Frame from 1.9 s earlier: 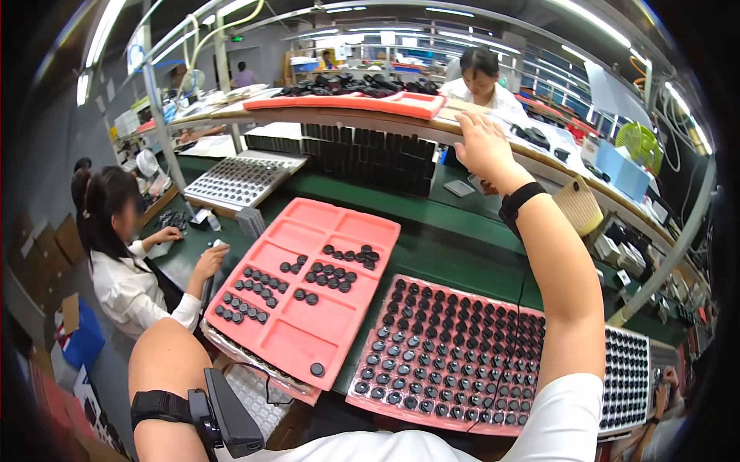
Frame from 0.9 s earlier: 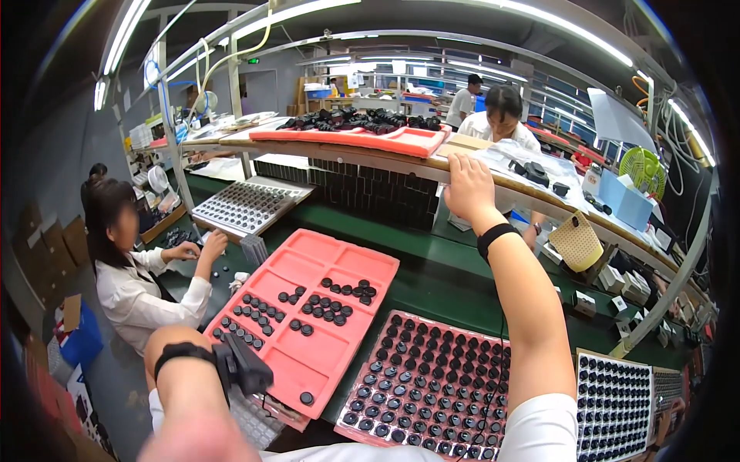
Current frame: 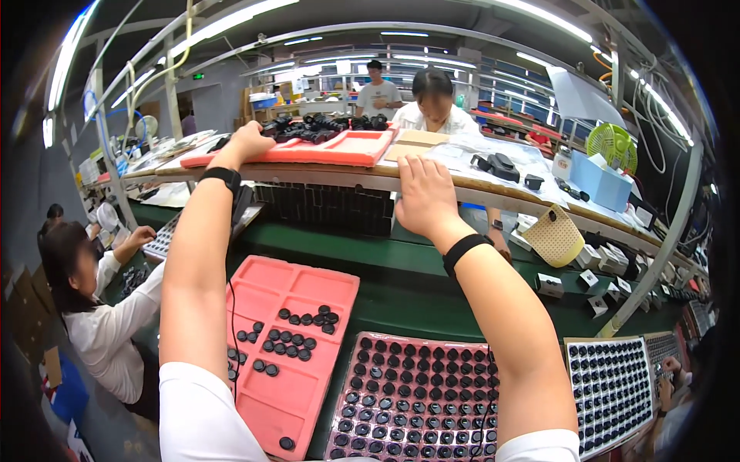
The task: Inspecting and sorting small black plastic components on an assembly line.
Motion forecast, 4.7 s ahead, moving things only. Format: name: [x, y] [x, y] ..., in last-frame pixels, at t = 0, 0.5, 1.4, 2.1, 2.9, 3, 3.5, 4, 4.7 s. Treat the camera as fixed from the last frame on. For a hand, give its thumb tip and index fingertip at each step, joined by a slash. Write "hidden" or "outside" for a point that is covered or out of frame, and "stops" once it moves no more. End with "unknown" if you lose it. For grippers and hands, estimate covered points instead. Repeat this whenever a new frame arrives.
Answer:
stack of black oval caps: hidden hidden hidden hidden [271, 122] [271, 120] [255, 122] [224, 286] outside
left hand: [270, 140]/[260, 131] [268, 139]/[259, 135] [277, 143]/[264, 141] [266, 125]/[255, 111] [277, 117]/[274, 115] [280, 116]/[276, 114] [249, 100]/[255, 103] [212, 254]/[244, 272] outside
right hand: [406, 196]/[406, 159] [405, 198]/[407, 162] [407, 198]/[408, 162] [404, 198]/[405, 163] [406, 197]/[406, 163] [406, 197]/[405, 163] [405, 197]/[405, 162] [402, 196]/[403, 155] [349, 461]/[332, 437]

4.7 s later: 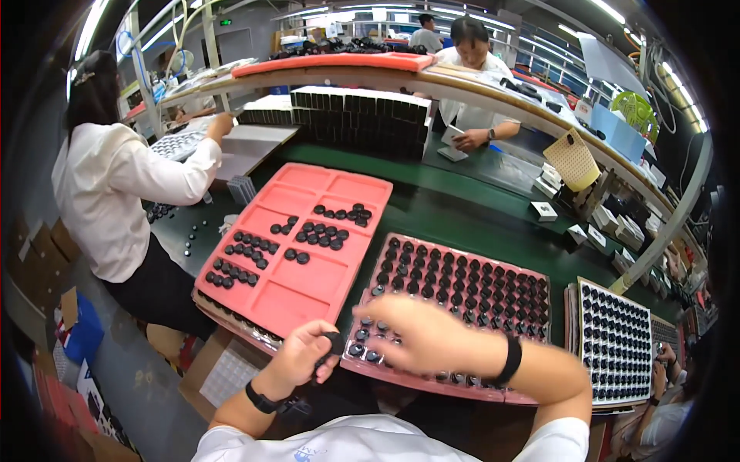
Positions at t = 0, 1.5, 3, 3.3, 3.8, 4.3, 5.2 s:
stack of black oval caps: [330, 348] [372, 383] [370, 384] [357, 376] [363, 377] [387, 407] [386, 389]
black oval cap: hidden hidden hidden hidden hidden [395, 408] [504, 354]
left hand: [327, 338]/[336, 346] [392, 396]/[389, 400] [386, 391]/[387, 397] [349, 375]/[361, 398] [347, 366]/[358, 400] [386, 405]/[393, 419] [401, 402]/[393, 404]
right hand: [377, 336]/[365, 304] [395, 402]/[403, 383] [384, 411]/[387, 395] [393, 407]/[393, 399] [394, 409]/[394, 405] [393, 418]/[396, 398] [501, 361]/[506, 352]

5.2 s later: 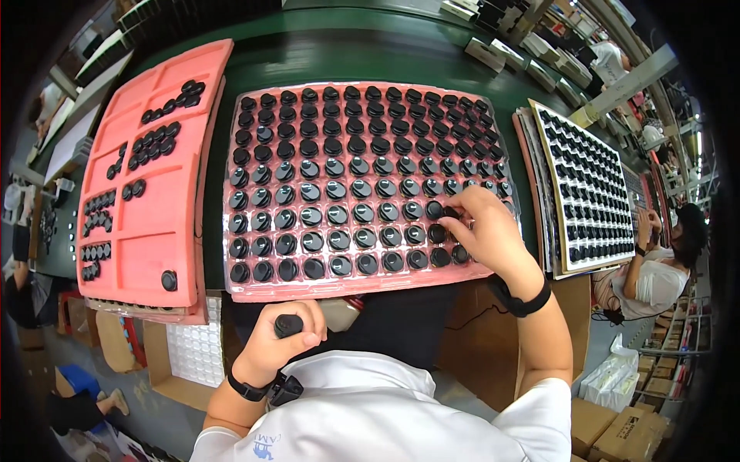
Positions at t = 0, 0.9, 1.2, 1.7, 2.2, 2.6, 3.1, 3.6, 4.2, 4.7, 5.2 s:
stack of black oval caps: [288, 326] [306, 318] [288, 310] [289, 314] [289, 319] [290, 320] [285, 318] [294, 314] [304, 323] [321, 320] [311, 323]
round black plastic base: [451, 213] [335, 313] [319, 318] [324, 314] [319, 319] [319, 320] [315, 315] [320, 314] [438, 208] [431, 212] [431, 212]
round black plastic base: [452, 210] [452, 210] [452, 210] [452, 210] [452, 210] [452, 210] [452, 210] [452, 210] [452, 210] [452, 210] [438, 231]
black oval cap: [452, 210] [341, 309] [352, 307] [333, 312] [328, 318] [326, 318] [325, 312] [329, 313] [439, 205] [431, 210] [431, 210]
left hand: [315, 340]/[310, 341] [347, 331]/[340, 293] [307, 327]/[332, 300] [322, 327]/[323, 298] [326, 332]/[322, 301] [326, 337]/[320, 304] [320, 334]/[317, 298] [315, 325]/[317, 287] [273, 297]/[328, 331] [298, 296]/[341, 328] [292, 301]/[332, 330]
right hand: [451, 222]/[454, 207] [356, 318]/[352, 298] [378, 293]/[345, 291] [349, 314]/[341, 288] [333, 315]/[325, 301] [335, 312]/[323, 304] [334, 322]/[331, 292] [340, 329]/[333, 302] [446, 210]/[450, 196] [379, 288]/[374, 265] [440, 242]/[439, 221]

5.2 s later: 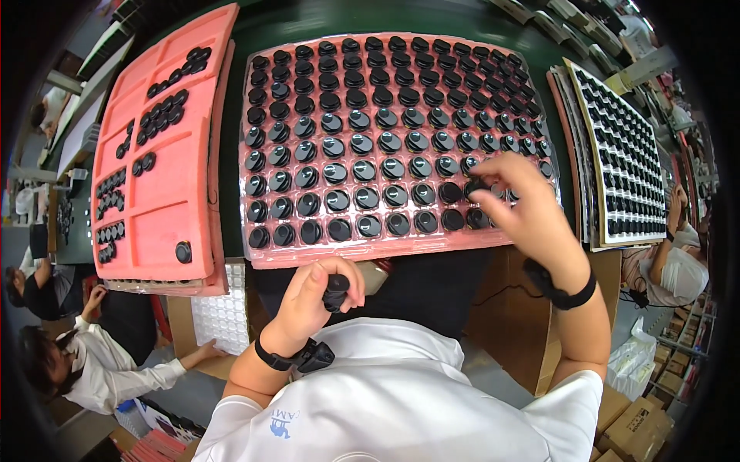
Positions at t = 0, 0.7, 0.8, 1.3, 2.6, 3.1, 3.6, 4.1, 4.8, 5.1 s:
stack of black oval caps: [335, 291] [344, 285] [342, 287] [315, 282] [319, 304] [313, 303] [320, 290] [332, 291] [358, 296] [349, 296]
round black plastic base: [475, 189] [398, 272] [380, 278] [354, 277] [355, 285] [349, 286] [361, 277] [499, 164] [493, 168] [493, 168]
black oval cap: [476, 184] [409, 271] [391, 278] [397, 259] [368, 278] [364, 286] [374, 276] [500, 162] [493, 165] [493, 165]
left hand: [314, 268]/[359, 298] [375, 300]/[380, 262] [376, 301]/[378, 260] [349, 296]/[356, 259] [362, 306]/[352, 266] [358, 309]/[347, 265] [359, 298]/[353, 258] [364, 294]/[368, 280] [385, 299]/[393, 288] [377, 301]/[385, 291]
right hand: [477, 202]/[477, 179] [429, 274]/[420, 251] [410, 286]/[399, 265] [414, 251]/[377, 244] [376, 279]/[366, 252] [374, 295]/[370, 249] [384, 288]/[381, 258] [508, 169]/[509, 155] [393, 287]/[381, 263] [428, 252]/[424, 228]

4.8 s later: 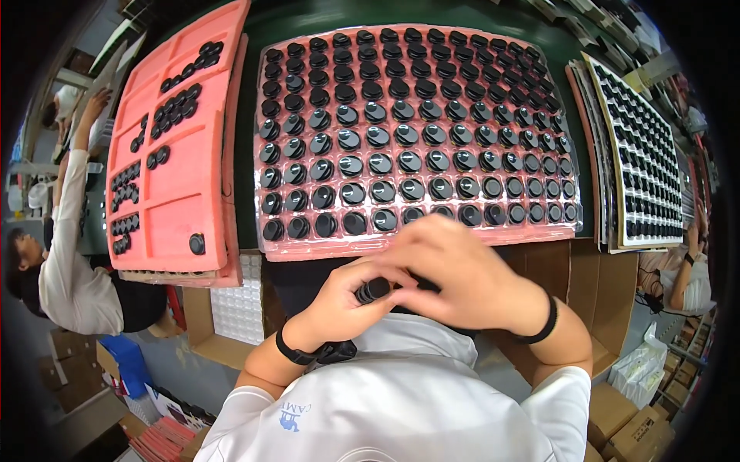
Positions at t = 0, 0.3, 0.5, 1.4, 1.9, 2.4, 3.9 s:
stack of black oval caps: [371, 291] [362, 291] [350, 289] [341, 291] [341, 284] [343, 291] [340, 283]
round black plastic base: [511, 163] [511, 163] [497, 179] [402, 274] [393, 275] [384, 277] [381, 277]
black oval cap: hidden [438, 234] [527, 166] [412, 270] [435, 256] [396, 271] [394, 273]
left hand: [398, 295]/[406, 284] [390, 296]/[398, 287] [381, 295]/[386, 287] [375, 286]/[367, 254] [381, 290]/[377, 250] stops
right hand: [406, 283]/[394, 259] [442, 248]/[438, 224] [518, 179]/[522, 160] [387, 277]/[388, 255] [440, 242]/[400, 246] [392, 272]/[383, 247] [402, 281]/[399, 254]

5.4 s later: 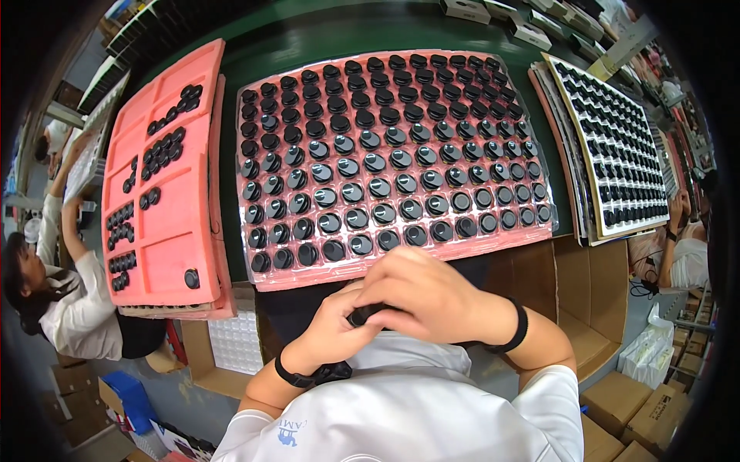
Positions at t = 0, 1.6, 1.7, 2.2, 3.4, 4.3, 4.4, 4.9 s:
stack of black oval caps: [362, 315] [329, 304] [330, 304] [330, 311] [322, 313] [327, 308] [327, 309] [351, 303]
round black plastic base: [517, 171] [366, 296] [366, 297] [362, 292] [354, 295] [522, 166] [522, 169] [513, 172]
black oval cap: hidden [393, 275] [393, 274] [372, 289] [365, 292] [522, 164] [523, 167] [513, 170]
left hand: [384, 319]/[393, 297] [365, 311]/[363, 276] [365, 311]/[362, 276] [368, 310]/[354, 279] [363, 315]/[350, 282] [333, 324]/[348, 283] [322, 322]/[346, 286] [324, 281]/[367, 266]
right hand: [379, 320]/[368, 300] [405, 265]/[384, 264] [405, 263]/[382, 264] [381, 287]/[374, 268] [376, 301]/[373, 265] [527, 173]/[525, 161] [527, 174]/[527, 161] [433, 259]/[429, 237]

